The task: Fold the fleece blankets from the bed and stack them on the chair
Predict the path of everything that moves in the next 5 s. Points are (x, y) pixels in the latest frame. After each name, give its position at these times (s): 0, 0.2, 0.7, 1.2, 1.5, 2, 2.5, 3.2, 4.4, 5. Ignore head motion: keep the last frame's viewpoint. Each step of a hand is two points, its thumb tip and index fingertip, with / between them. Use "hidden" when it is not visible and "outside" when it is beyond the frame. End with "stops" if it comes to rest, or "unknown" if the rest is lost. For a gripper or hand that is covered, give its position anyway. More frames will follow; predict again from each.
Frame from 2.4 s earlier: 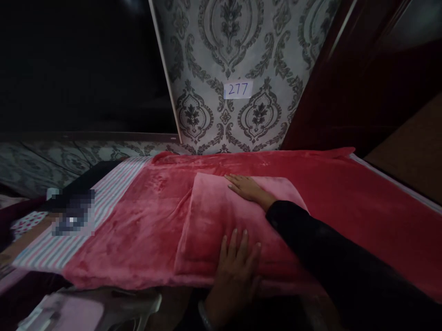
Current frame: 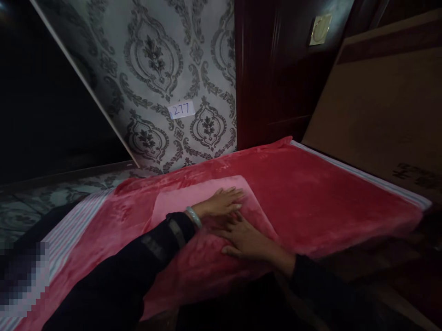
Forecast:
left hand: (239, 207)/(246, 195) (243, 200)/(248, 187) (239, 184)/(241, 178) (217, 202)/(223, 195) (219, 215)/(225, 200) (212, 195)/(215, 186) (190, 238)/(194, 219) (152, 277)/(170, 252) (190, 284)/(182, 256) (183, 286)/(173, 263)
right hand: (219, 252)/(208, 230) (219, 253)/(208, 229) (219, 251)/(208, 227) (205, 262)/(192, 243) (203, 269)/(189, 249) (204, 267)/(189, 248) (211, 258)/(200, 240) (274, 240)/(251, 224) (194, 262)/(182, 247) (154, 222)/(152, 216)

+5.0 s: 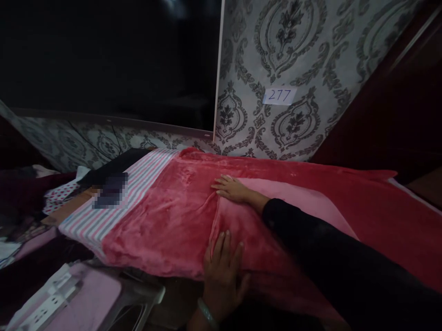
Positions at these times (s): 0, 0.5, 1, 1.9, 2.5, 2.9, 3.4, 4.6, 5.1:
left hand: (244, 269)/(244, 243) (242, 266)/(242, 242) (239, 264)/(242, 242) (255, 185)/(254, 180) (302, 219)/(305, 206) (292, 196)/(290, 185) (299, 185)/(295, 174) (328, 188)/(324, 177) (257, 220)/(252, 196)
right hand: (215, 193)/(211, 186) (216, 184)/(211, 178) (255, 269)/(239, 238) (254, 264)/(239, 235) (284, 266)/(270, 235) (283, 269)/(268, 239) (300, 264)/(284, 235) (314, 265)/(303, 237) (343, 249)/(321, 221)

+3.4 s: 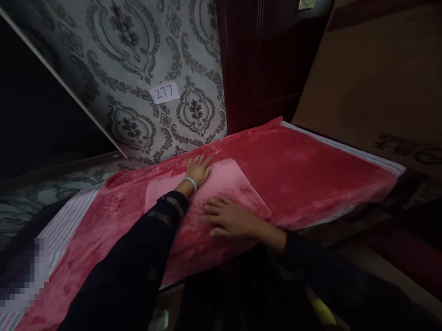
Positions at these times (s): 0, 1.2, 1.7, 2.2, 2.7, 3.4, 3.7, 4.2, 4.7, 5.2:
left hand: (212, 166)/(210, 158) (232, 158)/(230, 150) (174, 217)/(169, 198) (169, 236)/(167, 220) (175, 248)/(172, 227) (178, 248)/(187, 237) (208, 256)/(201, 233) (201, 252)/(200, 234) (212, 250)/(207, 228) (183, 249)/(181, 230)
right hand: (209, 233)/(197, 217) (228, 225)/(218, 208) (233, 204)/(222, 190) (223, 220)/(214, 206) (217, 230)/(210, 212) (217, 233)/(208, 231) (188, 225)/(176, 215) (180, 211)/(171, 200) (175, 189)/(174, 181) (159, 205)/(158, 192)

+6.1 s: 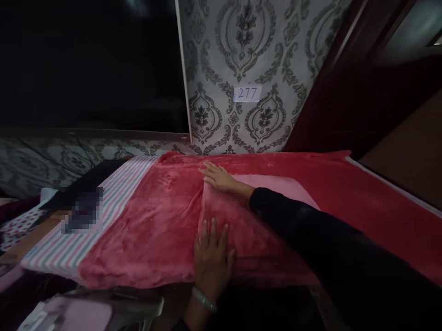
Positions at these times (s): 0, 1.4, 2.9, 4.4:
left hand: (229, 246)/(227, 225) (310, 269)/(318, 243) (297, 276)/(297, 243) (265, 268)/(265, 237)
right hand: (202, 180)/(198, 170) (316, 231)/(299, 216) (259, 211)/(247, 194) (230, 188)/(226, 177)

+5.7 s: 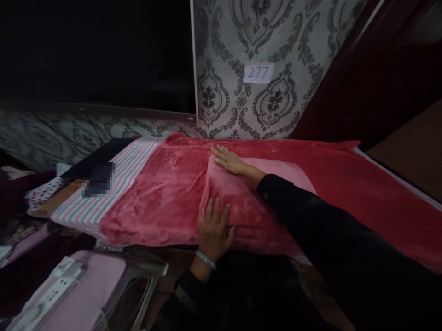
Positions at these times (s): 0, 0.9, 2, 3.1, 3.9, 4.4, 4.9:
left hand: (231, 224)/(229, 205) (255, 211)/(254, 194) (267, 231)/(265, 206) (237, 202)/(232, 185) (220, 218)/(214, 199) (264, 234)/(264, 208) (246, 230)/(249, 209)
right hand: (213, 160)/(210, 150) (259, 204)/(254, 189) (263, 224)/(258, 206) (300, 207)/(299, 189) (317, 235)/(316, 215) (270, 231)/(267, 211) (300, 241)/(302, 219)

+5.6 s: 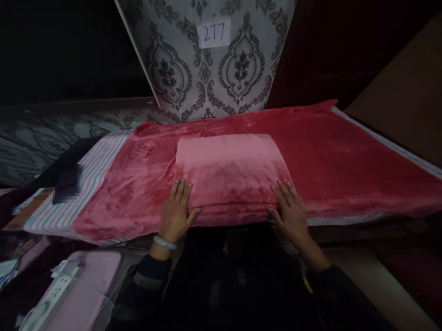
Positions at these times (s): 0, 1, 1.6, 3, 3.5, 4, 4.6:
left hand: (201, 206)/(191, 183) (176, 211)/(185, 191) (174, 208)/(183, 190) (187, 142)/(184, 146) (191, 132)/(187, 131) (188, 142)/(187, 140) (189, 162)/(179, 150)
right hand: (269, 205)/(273, 185) (285, 200)/(280, 182) (285, 199)/(275, 181) (273, 139)/(269, 138) (263, 130)/(266, 125) (277, 136)/(268, 140) (286, 163)/(276, 157)

